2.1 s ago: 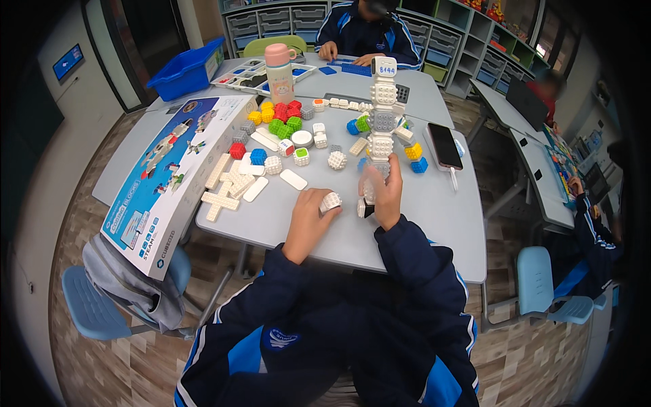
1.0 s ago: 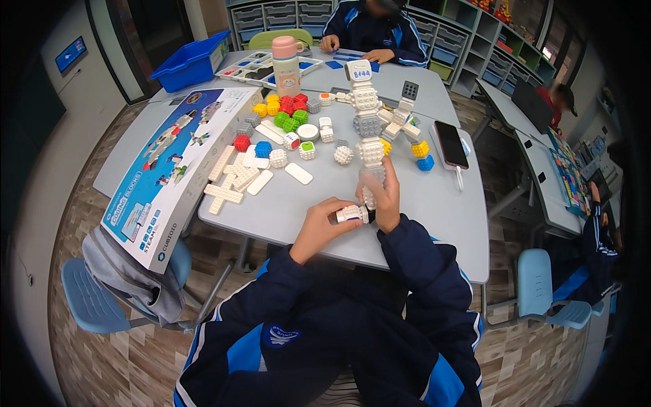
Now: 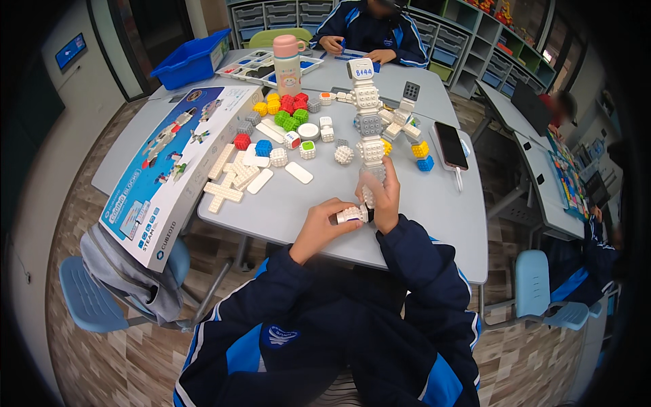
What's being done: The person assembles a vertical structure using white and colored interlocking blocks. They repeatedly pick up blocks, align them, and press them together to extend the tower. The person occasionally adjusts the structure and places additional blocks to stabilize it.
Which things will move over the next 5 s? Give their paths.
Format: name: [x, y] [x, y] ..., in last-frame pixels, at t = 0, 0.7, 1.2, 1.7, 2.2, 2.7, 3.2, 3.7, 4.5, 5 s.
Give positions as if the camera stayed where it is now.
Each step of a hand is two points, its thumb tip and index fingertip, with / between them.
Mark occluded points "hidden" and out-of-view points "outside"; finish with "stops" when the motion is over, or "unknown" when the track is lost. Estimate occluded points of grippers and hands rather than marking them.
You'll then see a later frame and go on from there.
white and gray block column: [370, 144] [366, 147] [374, 142] [434, 126] [441, 130] [445, 138] [437, 115] [424, 109] [458, 133] [434, 170]
white block with purple face: [351, 216] [350, 216] [350, 214] [412, 208] [436, 212] [432, 208] [462, 180] hidden hidden hidden
four-legged colored block base: [400, 123] [400, 123] [400, 123] [400, 123] [404, 130] [406, 148] [392, 156] stops
left hand: [358, 225]/[358, 209] [358, 224]/[358, 209] [359, 220]/[359, 204] [384, 124]/[379, 112] [414, 127]/[402, 111] [420, 150]/[397, 123] [413, 128]/[414, 112] [416, 132]/[414, 113] [422, 136]/[417, 114] [392, 110]/[393, 110]
right hand: [365, 172]/[366, 156] [361, 175]/[362, 159] [364, 171]/[367, 155] [435, 143]/[412, 132] [447, 144]/[424, 129] [440, 151]/[434, 131] [440, 133]/[441, 115] [429, 130]/[438, 109] [465, 148]/[470, 133] [445, 176]/[446, 168]

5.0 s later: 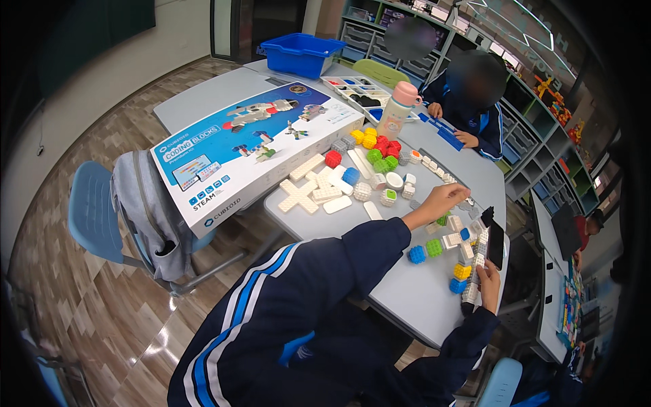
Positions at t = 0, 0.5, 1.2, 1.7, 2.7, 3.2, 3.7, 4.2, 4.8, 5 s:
white and gray block column: [479, 260] [473, 264] [477, 264] [477, 264] [477, 264] [477, 264] [477, 264] [477, 264] [479, 268] [491, 268]
small gray connector plate: hidden hidden hidden [455, 186] [493, 216] [489, 214] [493, 217] [489, 218] stops
left hand: [469, 197]/[467, 195] [459, 211]/[457, 208] [414, 194]/[419, 190] [449, 196]/[451, 186] [484, 212]/[488, 200] [482, 222]/[488, 203] [484, 226]/[492, 207] [485, 228]/[491, 208] [479, 226]/[486, 205] [480, 225]/[486, 205]
right hand: [479, 267]/[481, 261] [478, 267]/[481, 259] [485, 265]/[488, 259] [493, 256]/[497, 248] [492, 222]/[500, 210] [489, 221]/[494, 211] [494, 225]/[496, 217] [491, 260]/[494, 256] [472, 288]/[475, 291] [484, 291]/[478, 291]

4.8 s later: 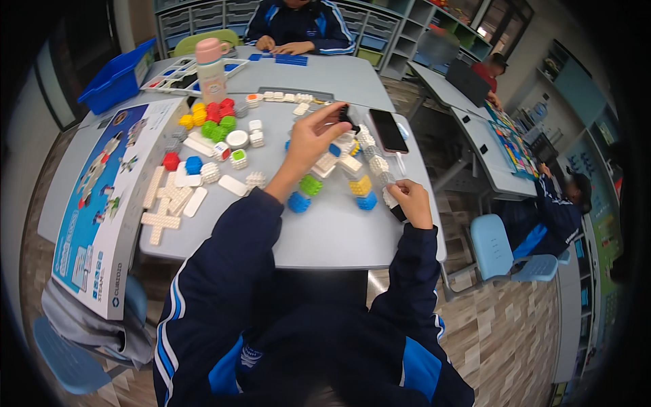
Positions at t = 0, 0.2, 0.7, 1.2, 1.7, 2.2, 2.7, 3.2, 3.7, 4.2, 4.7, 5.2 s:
white and gray block column: [379, 167] [390, 160] [417, 126] [380, 96] [364, 93] [363, 92] [360, 93] [358, 95] [356, 94] [353, 94] stops
white block with purple face: hidden hidden [395, 182] hidden hidden hidden hidden [395, 163] [393, 163] [400, 156] [415, 144] [415, 144]
left hand: [349, 127]/[345, 103] [348, 127]/[344, 102] [347, 127]/[343, 102] [348, 128]/[345, 102] [350, 128]/[345, 102] [350, 128]/[346, 102] [350, 128]/[345, 102] [350, 128]/[346, 102] [351, 127]/[347, 101] [349, 126]/[342, 102] [335, 122]/[334, 108] [291, 113]/[296, 115]
right hand: [388, 187]/[395, 186] [403, 183]/[397, 186] [396, 160]/[400, 132] [378, 133]/[387, 98] [370, 129]/[375, 92] [372, 127]/[374, 90] [373, 127]/[373, 89] [372, 127]/[370, 90] [370, 128]/[367, 92] [368, 126]/[367, 89] [432, 171]/[448, 134] unknown

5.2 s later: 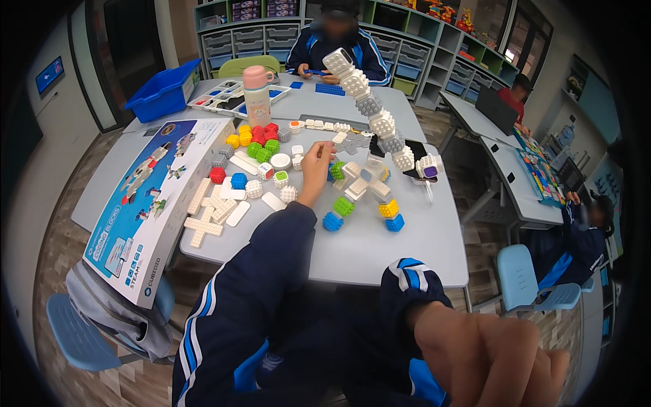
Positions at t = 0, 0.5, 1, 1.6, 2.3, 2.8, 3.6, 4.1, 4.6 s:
white and gray block column: [381, 124] [381, 124] [381, 124] [381, 114] [378, 112] [375, 111] [378, 123] [366, 104] [359, 87]
white block with purple face: [428, 168] [428, 168] [428, 168] [428, 168] [428, 168] [428, 168] [428, 168] [412, 157] [401, 129]
four-legged colored block base: [365, 183] [365, 183] [365, 183] [365, 183] [365, 183] [365, 183] [365, 183] [354, 160] [353, 139]
left hand: [330, 141]/[335, 143] [333, 143]/[336, 145] [336, 146]/[340, 148] [362, 94]/[344, 44] [357, 92]/[344, 44] [355, 89]/[344, 42] [349, 204]/[338, 171] [335, 190]/[325, 167] [338, 164]/[327, 145]

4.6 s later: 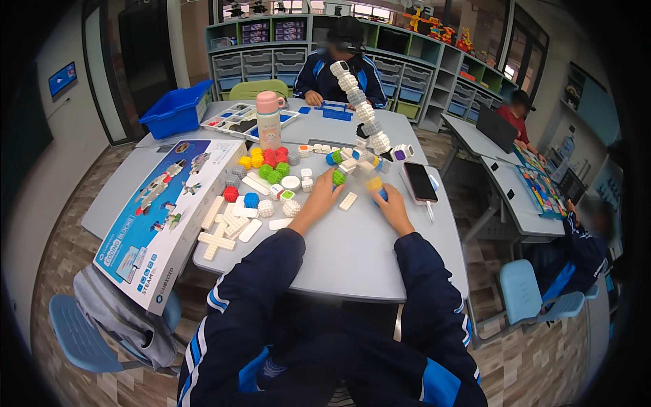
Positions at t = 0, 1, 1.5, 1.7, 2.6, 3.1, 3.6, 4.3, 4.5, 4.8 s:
left hand: [344, 187]/[333, 168] [342, 188]/[330, 178] stops

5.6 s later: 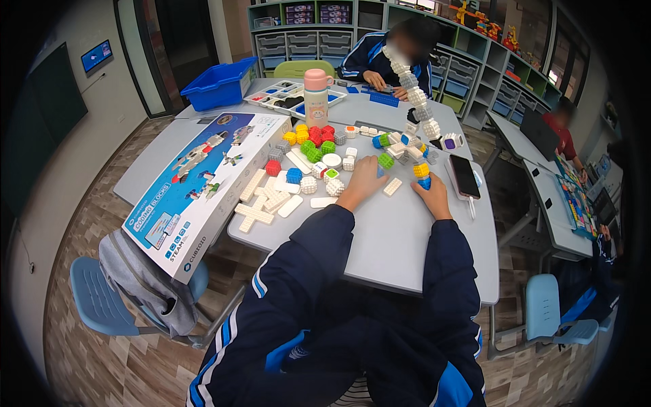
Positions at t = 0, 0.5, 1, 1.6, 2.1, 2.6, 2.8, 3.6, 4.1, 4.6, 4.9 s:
left hand: [387, 178]/[376, 165] [387, 177]/[375, 165] [387, 177]/[375, 164] [386, 178]/[375, 165] [387, 177]/[376, 164] [386, 177]/[375, 165] [387, 177]/[375, 164] [387, 177]/[375, 164] [386, 178]/[375, 163] [391, 160]/[372, 130] [379, 149]/[352, 131]

